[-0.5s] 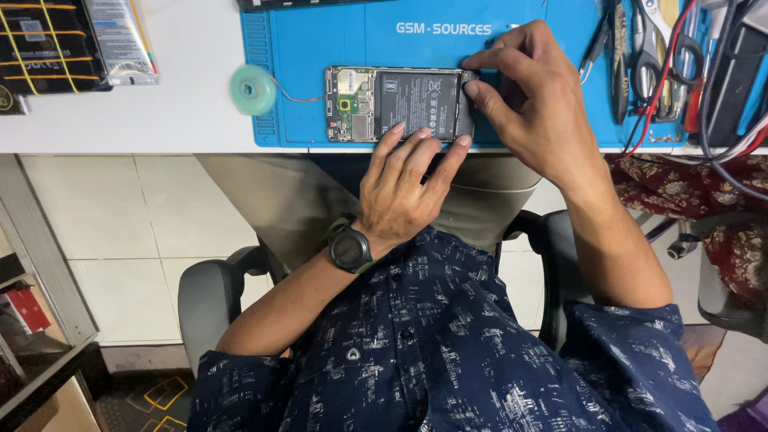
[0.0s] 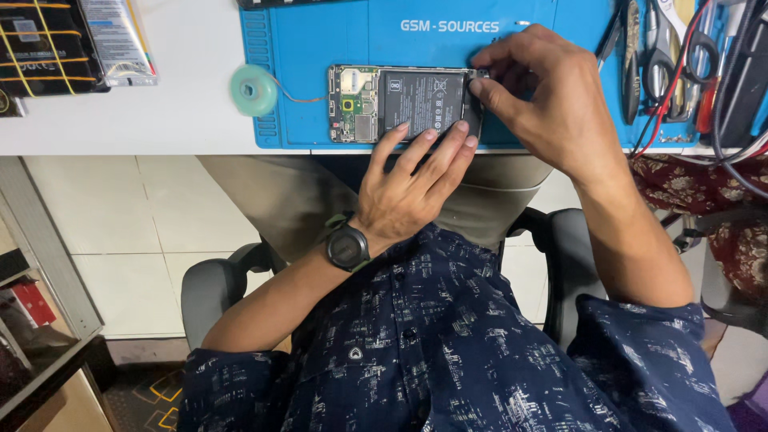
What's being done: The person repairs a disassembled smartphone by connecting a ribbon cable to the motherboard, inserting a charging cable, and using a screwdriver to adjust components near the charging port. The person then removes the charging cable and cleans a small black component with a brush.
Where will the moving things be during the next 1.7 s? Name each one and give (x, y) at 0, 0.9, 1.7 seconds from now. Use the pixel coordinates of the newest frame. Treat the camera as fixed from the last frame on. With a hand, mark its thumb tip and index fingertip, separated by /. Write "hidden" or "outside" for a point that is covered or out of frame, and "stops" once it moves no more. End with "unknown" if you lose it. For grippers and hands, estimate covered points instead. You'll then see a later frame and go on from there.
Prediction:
right hand: (478, 90)/(479, 70) (499, 155)/(479, 136) (506, 100)/(481, 81)

